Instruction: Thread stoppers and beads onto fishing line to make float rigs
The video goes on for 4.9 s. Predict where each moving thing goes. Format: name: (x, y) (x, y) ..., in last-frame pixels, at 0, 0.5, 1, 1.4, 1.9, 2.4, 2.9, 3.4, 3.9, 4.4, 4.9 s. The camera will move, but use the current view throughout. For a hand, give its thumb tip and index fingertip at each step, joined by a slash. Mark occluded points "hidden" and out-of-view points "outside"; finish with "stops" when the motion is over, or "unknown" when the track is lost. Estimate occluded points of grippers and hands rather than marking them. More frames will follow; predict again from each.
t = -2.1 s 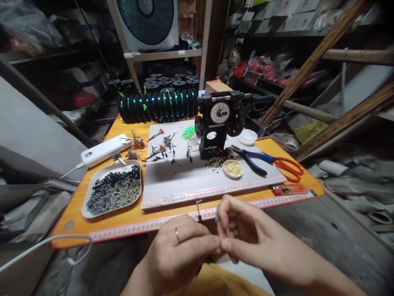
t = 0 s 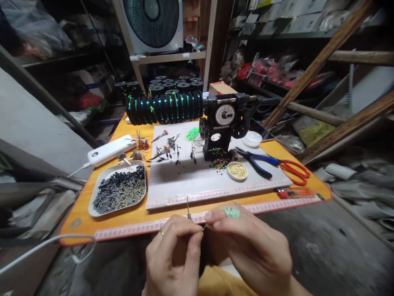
fishing line rig with stoppers and beads: (204, 228) (198, 226) (202, 225) (202, 220) (204, 222) (219, 219) (216, 215) (207, 219) (210, 217) (209, 218) (202, 221)
left hand: (194, 233)/(201, 237) (189, 225)/(193, 234) (191, 228)/(197, 232) (190, 225)/(197, 228) (196, 229)/(206, 224) (207, 233)/(217, 217) (204, 219)/(215, 219) (196, 222)/(202, 226) (202, 224)/(212, 220) (201, 218)/(207, 223) (198, 225)/(201, 231)
right hand: (219, 229)/(212, 232) (223, 237)/(210, 221) (227, 228)/(213, 226) (221, 225)/(211, 225) (216, 226)/(207, 225) (233, 218)/(228, 232) (247, 210)/(242, 220) (235, 216)/(229, 224) (222, 219)/(210, 223) (225, 217)/(216, 219) (214, 230)/(207, 239)

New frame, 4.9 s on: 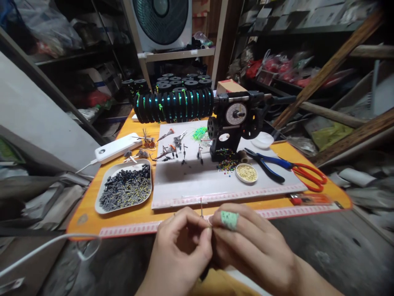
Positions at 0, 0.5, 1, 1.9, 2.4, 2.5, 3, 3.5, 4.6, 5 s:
fishing line rig with stoppers and beads: (211, 226) (210, 222) (205, 227) (205, 230) (206, 235) (207, 236) (207, 233) (206, 213) (203, 201) (202, 199)
left hand: (206, 229)/(209, 236) (205, 230)/(214, 232) (205, 226)/(202, 233) (202, 238)/(203, 230) (203, 233)/(201, 239) (205, 234)/(203, 239) (209, 230)/(204, 235) (204, 213)/(205, 214) (196, 199)/(201, 199) (195, 200)/(202, 197)
right hand: (224, 237)/(216, 246) (222, 228)/(214, 235) (216, 227)/(206, 230) (216, 229)/(211, 235) (216, 234)/(210, 244) (216, 235)/(210, 245) (219, 237)/(207, 232) (216, 213)/(208, 216) (216, 198)/(213, 203) (218, 197)/(216, 202)

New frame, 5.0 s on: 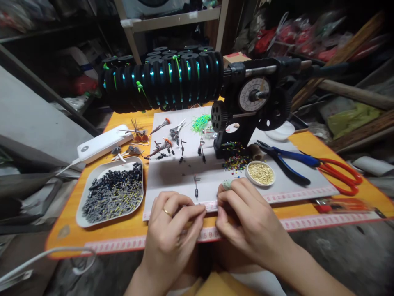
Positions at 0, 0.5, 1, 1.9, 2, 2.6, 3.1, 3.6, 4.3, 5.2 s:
fishing line rig with stoppers and beads: (204, 210) (204, 208) (203, 208) (206, 207) (207, 207) (207, 209) (210, 210) (211, 209) (217, 212) (213, 207)
left hand: (195, 210)/(204, 208) (194, 209)/(199, 212) (193, 209)/(198, 210) (202, 213)/(211, 214) (202, 213)/(211, 212) (202, 216)/(206, 215) (202, 213)/(210, 219) (206, 219)/(210, 214) (210, 215)/(213, 222) (207, 212)/(215, 211)

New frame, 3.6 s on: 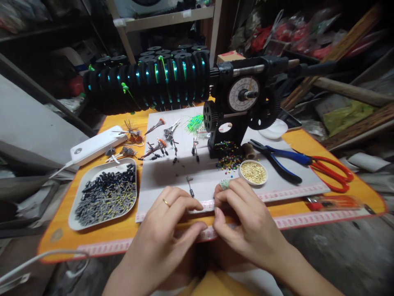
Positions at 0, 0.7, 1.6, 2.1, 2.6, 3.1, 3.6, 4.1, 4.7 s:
fishing line rig with stoppers and beads: (203, 209) (209, 212) (205, 207) (199, 207) (196, 208) (196, 208) (195, 205) stops
left hand: (197, 220)/(201, 214) (201, 216)/(203, 222) (199, 213)/(207, 211) (193, 213)/(202, 211) (188, 211)/(195, 213) (186, 208)/(193, 211) (185, 207)/(193, 212) (185, 209)/(193, 213) (182, 209)/(192, 211)

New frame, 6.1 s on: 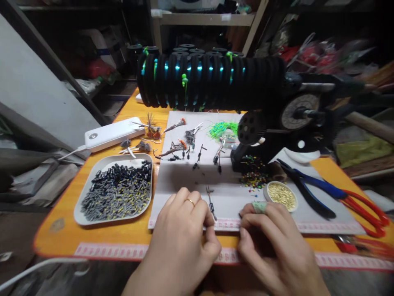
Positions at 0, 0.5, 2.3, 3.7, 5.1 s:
fishing line rig with stoppers and beads: (216, 220) (224, 217) (235, 288) outside (230, 268)
left hand: (199, 225)/(207, 230) (199, 225)/(207, 232) outside outside (263, 295)/(252, 287)
right hand: (246, 231)/(244, 232) (255, 231)/(253, 235) outside outside (372, 210)/(358, 201)

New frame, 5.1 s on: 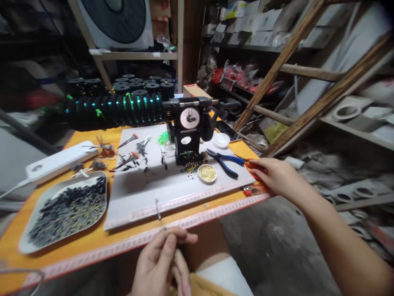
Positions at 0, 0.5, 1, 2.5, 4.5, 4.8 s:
orange-handled scissors: (254, 167) (215, 275) (199, 286) (198, 283) (243, 164) (233, 166)
fishing line rig with stoppers and beads: (165, 229) (170, 243) (168, 253) (170, 252) (166, 244) (179, 251)
left hand: (179, 234)/(185, 238) (174, 234)/(186, 239) (170, 241)/(182, 251) (174, 242)/(185, 252) (170, 246)/(182, 259) (182, 262)/(194, 263)
right hand: (254, 167)/(251, 164) (227, 293)/(203, 266) outside/(191, 284) outside/(187, 273) (243, 162)/(240, 161) (195, 217)/(185, 207)

